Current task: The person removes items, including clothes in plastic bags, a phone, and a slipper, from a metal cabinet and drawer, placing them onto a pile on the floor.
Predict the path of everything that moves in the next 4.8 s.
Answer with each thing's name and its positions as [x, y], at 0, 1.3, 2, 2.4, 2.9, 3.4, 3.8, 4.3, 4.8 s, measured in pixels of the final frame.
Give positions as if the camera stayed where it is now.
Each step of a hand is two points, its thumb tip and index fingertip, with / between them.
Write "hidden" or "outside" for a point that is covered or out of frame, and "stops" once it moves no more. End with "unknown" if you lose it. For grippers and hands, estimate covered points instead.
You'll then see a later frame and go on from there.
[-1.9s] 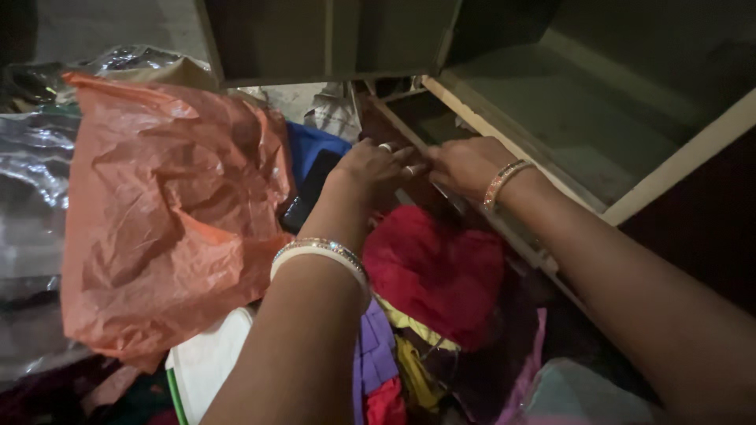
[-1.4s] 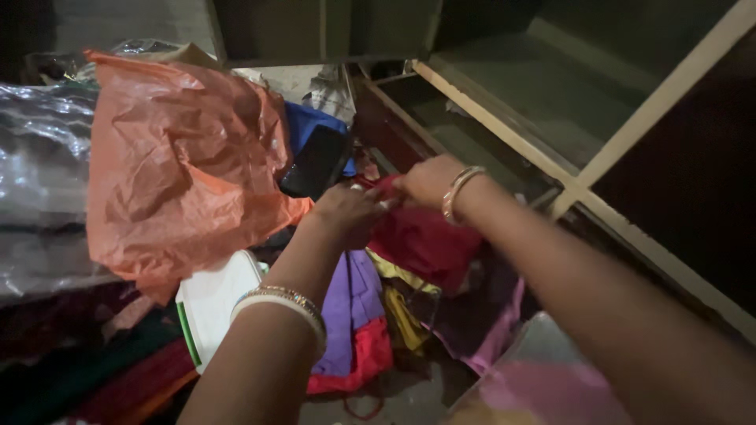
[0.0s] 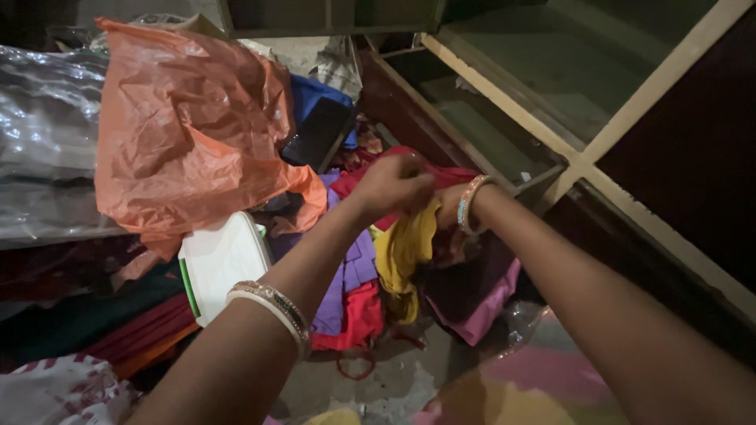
yellow cloth: [404, 250] [481, 141] [441, 46] outside outside [488, 35] [470, 114] [471, 127] [468, 164]
metal drawer with maroon front: [461, 122] [461, 122] [461, 122] [461, 122] [461, 122] [461, 122] [432, 67] [440, 74] [435, 74]
left hand: [431, 181]/[423, 193] [437, 175]/[440, 171] [416, 27]/[408, 13] outside outside [484, 22]/[467, 27] [449, 131]/[451, 111] [439, 132]/[454, 120] [435, 128]/[445, 125]
right hand: [430, 239]/[426, 240] [526, 13]/[510, 23] [452, 89]/[458, 8] outside outside [495, 36]/[495, 5] [464, 112]/[477, 114] [468, 139]/[479, 148] [481, 165]/[469, 166]

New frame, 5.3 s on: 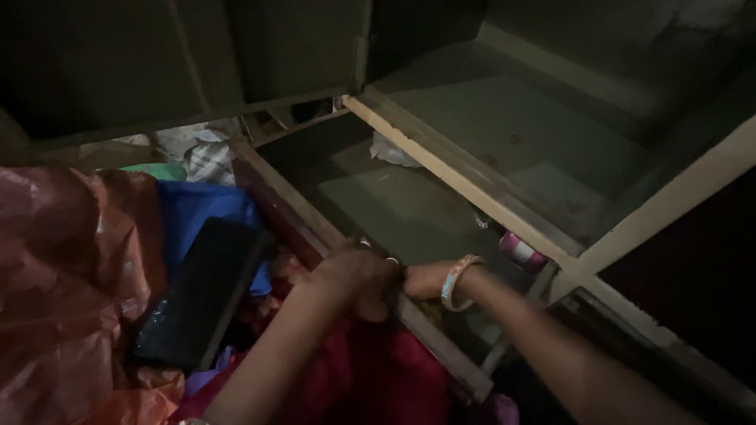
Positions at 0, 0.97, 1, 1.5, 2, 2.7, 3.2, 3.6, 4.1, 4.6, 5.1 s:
yellow cloth: [428, 312] [419, 294] [419, 294] [419, 294] [419, 294] [419, 294] [419, 294] [419, 294] [419, 294] hidden hidden
metal drawer with maroon front: [390, 236] [393, 226] [392, 226] [382, 224] [377, 220] [374, 236] stops
clear plastic bag of small clothes: hidden hidden hidden hidden hidden [449, 202] [419, 211] [418, 238] [420, 256] [397, 254] [348, 256]
left hand: [378, 312]/[390, 284] [403, 277]/[388, 266] [403, 277]/[388, 266] [404, 276]/[393, 265] [403, 269]/[393, 257] [418, 273]/[395, 234] [379, 249]/[369, 204] [405, 283]/[377, 209] [393, 285]/[374, 236] [352, 305]/[334, 245] [272, 250]/[247, 224]
right hand: [422, 294]/[423, 294] [487, 294]/[491, 281] [487, 296]/[493, 282] [464, 294]/[469, 289] [464, 236]/[469, 233] [456, 220]/[454, 211] [376, 215]/[373, 215] [391, 250]/[389, 252] [415, 189]/[415, 188] [403, 158]/[392, 170] [342, 135]/[331, 144]

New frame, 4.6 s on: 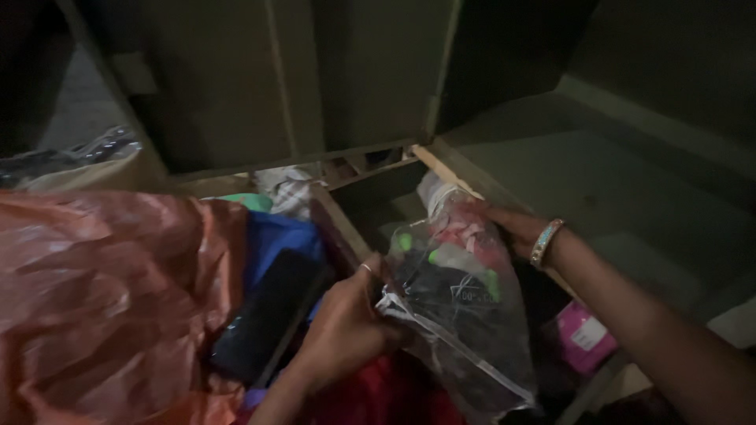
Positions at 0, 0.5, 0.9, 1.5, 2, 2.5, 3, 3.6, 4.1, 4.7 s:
clear plastic bag of small clothes: [455, 295] [410, 292] [256, 318] hidden hidden hidden hidden hidden hidden hidden
left hand: [412, 340]/[399, 282] [349, 282]/[324, 255] [189, 295]/[195, 250] unknown
right hand: [466, 204]/[455, 212] [412, 184]/[401, 190] [243, 164]/[246, 169] unknown

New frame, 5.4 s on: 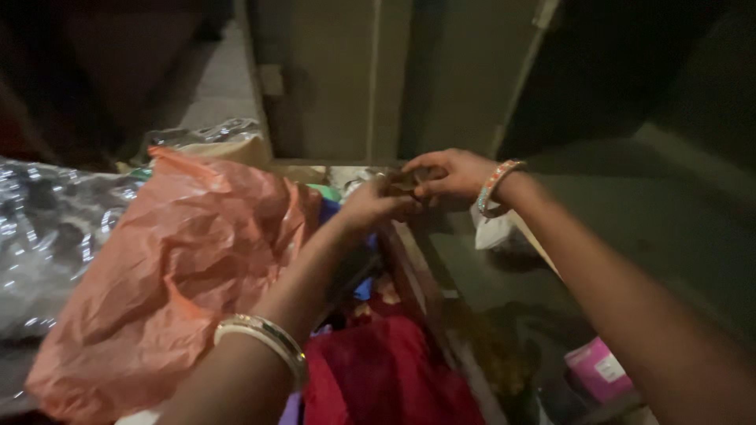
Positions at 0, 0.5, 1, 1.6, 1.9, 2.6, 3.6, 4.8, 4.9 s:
white plastic bag with orange print: [499, 230] [499, 230] [485, 188] [481, 239] [481, 235] [480, 231] [502, 241] [490, 241] [489, 234]
left hand: [411, 203]/[412, 190] [462, 254]/[448, 219] [472, 255]/[475, 238] [455, 204]/[444, 222] [470, 236]/[454, 238] [457, 218]/[449, 213] [453, 224]/[457, 221] [463, 205]/[461, 201] [464, 198]/[463, 187]
right hand: [419, 193]/[404, 172] [493, 241]/[492, 227] [503, 246]/[499, 235] [458, 220]/[453, 224] [480, 257]/[479, 241] [493, 217]/[497, 211] [526, 291]/[523, 276] [509, 294]/[499, 260] [505, 294]/[496, 264]

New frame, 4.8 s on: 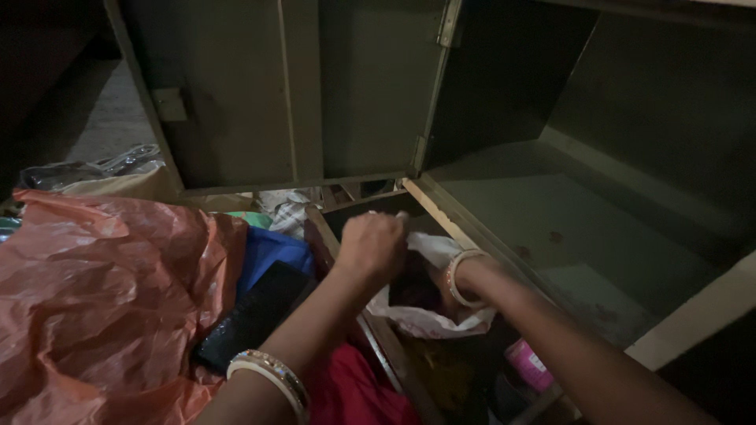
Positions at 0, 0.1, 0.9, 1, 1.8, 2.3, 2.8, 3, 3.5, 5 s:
white plastic bag with orange print: [425, 289] [423, 283] [425, 296] [422, 296] [419, 281] [412, 304] [407, 232] [384, 171] [232, 214] hidden
left hand: [399, 237]/[397, 232] [399, 230]/[396, 219] [397, 238]/[396, 223] [400, 244]/[396, 227] [396, 278]/[390, 258] [375, 233]/[380, 236] [381, 188]/[350, 180] [335, 171]/[304, 168] [175, 210]/[195, 211] unknown
right hand: [454, 319]/[441, 284] [450, 319]/[439, 289] [453, 330]/[452, 318] [449, 326]/[451, 318] [405, 248]/[408, 252] [389, 280]/[381, 230] [418, 163]/[423, 165] [432, 112]/[445, 116] [295, 155]/[295, 151] unknown

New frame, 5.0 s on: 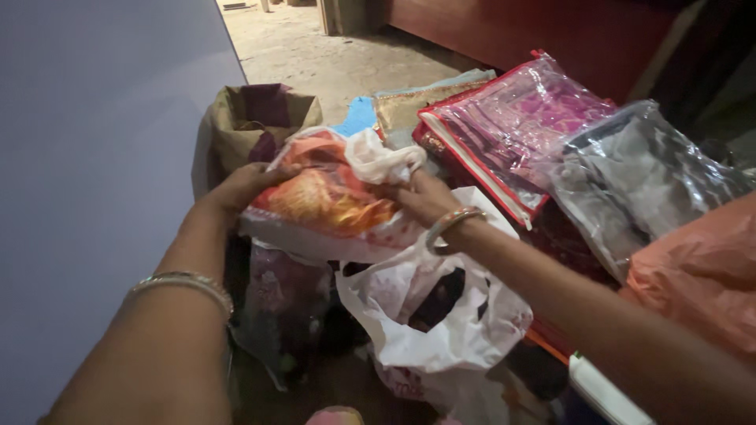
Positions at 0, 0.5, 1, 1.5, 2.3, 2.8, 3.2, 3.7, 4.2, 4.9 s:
white plastic bag with orange print: [331, 198] [312, 208] [332, 209] [332, 209] hidden hidden hidden hidden hidden hidden
left hand: [294, 171]/[303, 181] [280, 190]/[271, 190] [339, 145]/[317, 127] [461, 138]/[445, 118] [748, 215]/[730, 186] outside outside outside outside outside
right hand: [382, 193]/[381, 181] [347, 260]/[350, 217] [385, 201]/[389, 163] [509, 173]/[519, 131] outside outside outside outside outside outside

